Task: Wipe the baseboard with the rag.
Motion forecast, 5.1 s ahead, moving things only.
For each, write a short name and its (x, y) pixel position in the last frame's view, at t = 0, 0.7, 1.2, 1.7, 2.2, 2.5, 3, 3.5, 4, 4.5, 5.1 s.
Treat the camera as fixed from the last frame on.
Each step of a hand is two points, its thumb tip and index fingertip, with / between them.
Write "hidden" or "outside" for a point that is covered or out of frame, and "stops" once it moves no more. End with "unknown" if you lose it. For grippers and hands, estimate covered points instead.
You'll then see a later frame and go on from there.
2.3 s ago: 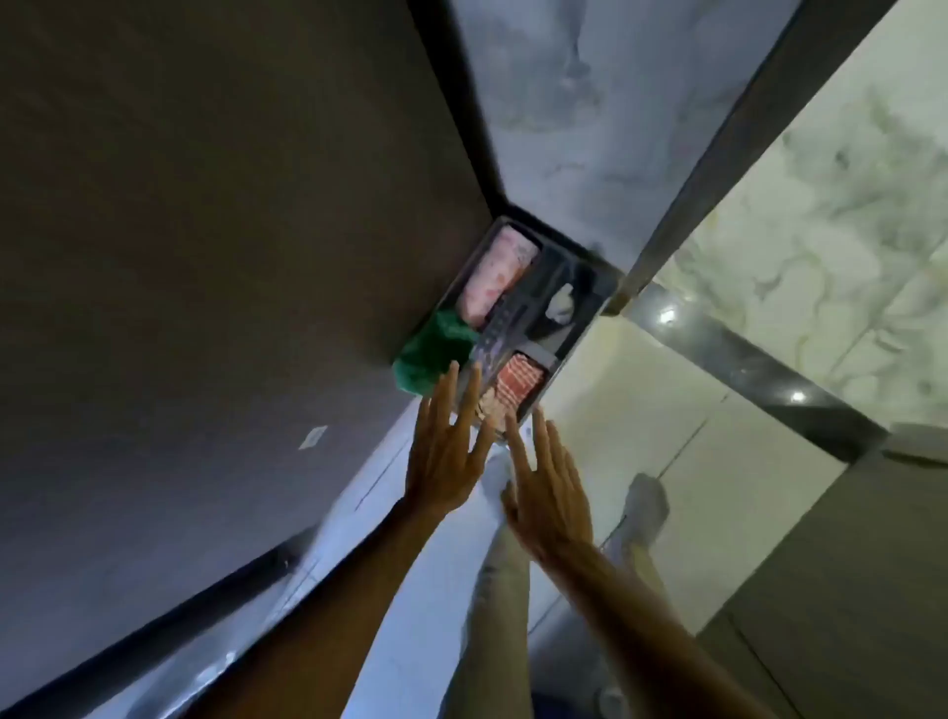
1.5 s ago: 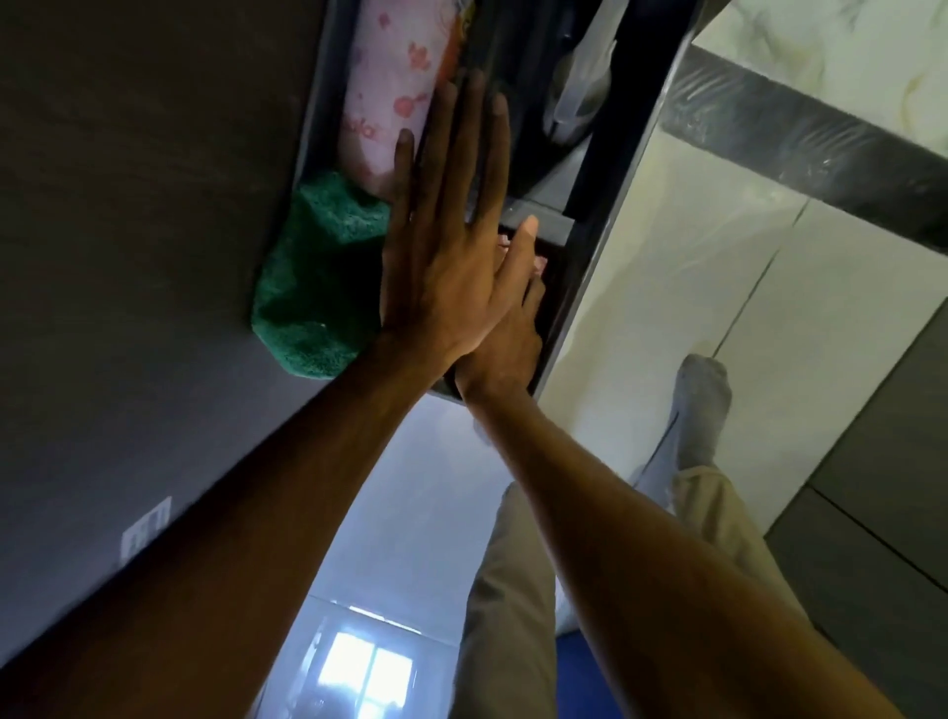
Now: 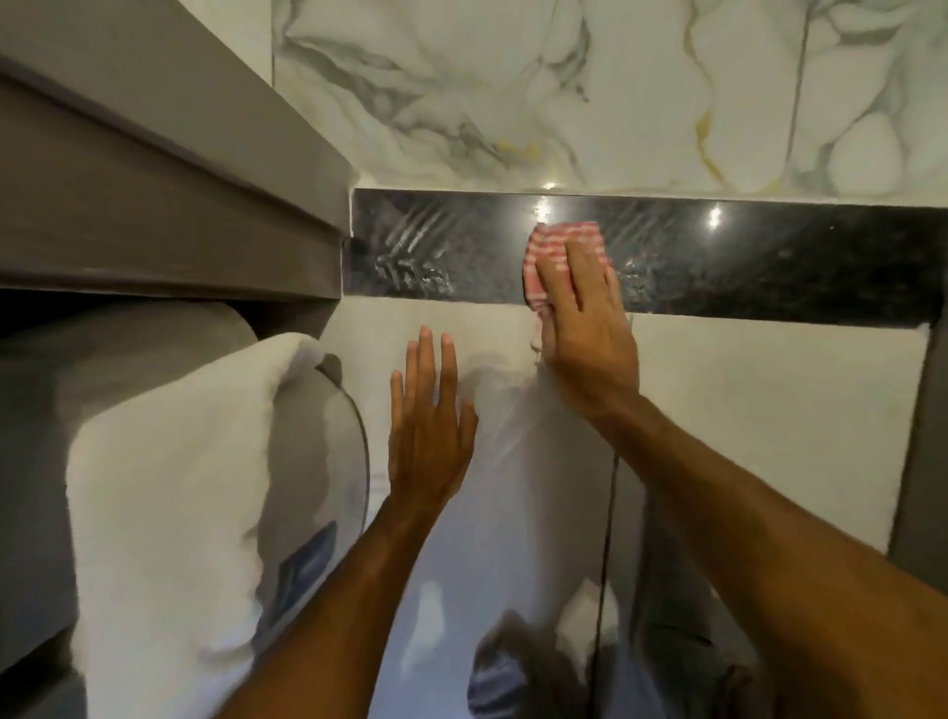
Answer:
red and white checked rag: (564, 261) (501, 266) (430, 283) (459, 264) (475, 285) (449, 221) (588, 211) (633, 210) (775, 204) (855, 219) (819, 250)
left hand: (472, 393)/(445, 343) (450, 385)/(425, 338) (426, 387)/(396, 344) (424, 386)/(383, 345) (431, 384)/(393, 342) (436, 381)/(388, 342) (536, 363)/(503, 310) (586, 363)/(566, 301) (629, 362)/(623, 290) stops
right hand: (544, 296)/(556, 245) (509, 319)/(496, 250) (446, 320)/(422, 265) (467, 307)/(454, 246) (476, 329)/(469, 269) (443, 267)/(440, 206) (566, 257)/(588, 191) (606, 251)/(634, 187) (731, 227)/(783, 168) (807, 238)/(866, 187) (777, 268)/(831, 209)

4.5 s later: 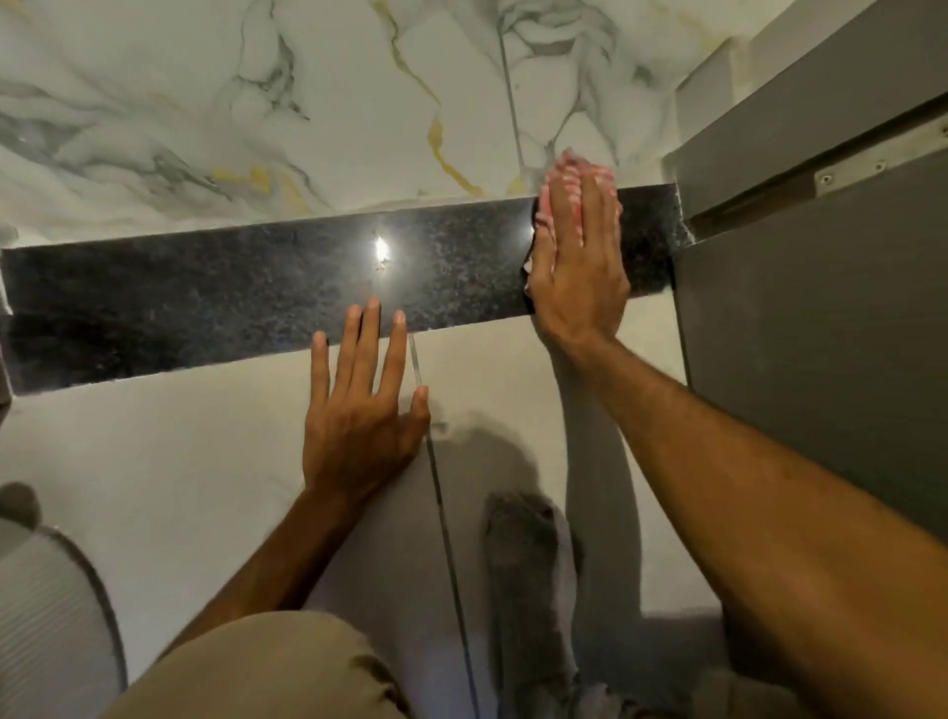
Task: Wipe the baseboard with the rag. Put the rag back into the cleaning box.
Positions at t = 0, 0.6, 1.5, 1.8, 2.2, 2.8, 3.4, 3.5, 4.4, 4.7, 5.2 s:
red and white checked rag: (573, 200) (553, 233) (627, 196) (637, 204) (585, 303) (420, 280) (209, 257) (80, 266) (231, 412) (300, 633) hidden
left hand: (419, 379)/(390, 314) (421, 381)/(394, 312) (412, 384)/(386, 314) (414, 385)/(387, 316) (411, 401)/(384, 329) (248, 465)/(185, 417) (222, 498)/(148, 463) (214, 500)/(133, 470) (207, 551)/(123, 518) unknown
right hand: (546, 226)/(579, 173) (530, 258)/(556, 196) (586, 210)/(642, 172) (589, 209)/(649, 177) (546, 328)/(598, 282) (386, 314)/(412, 246) (189, 309)/(190, 224) (61, 335)/(53, 242) (251, 474)/(211, 402) outside/(304, 519) unknown

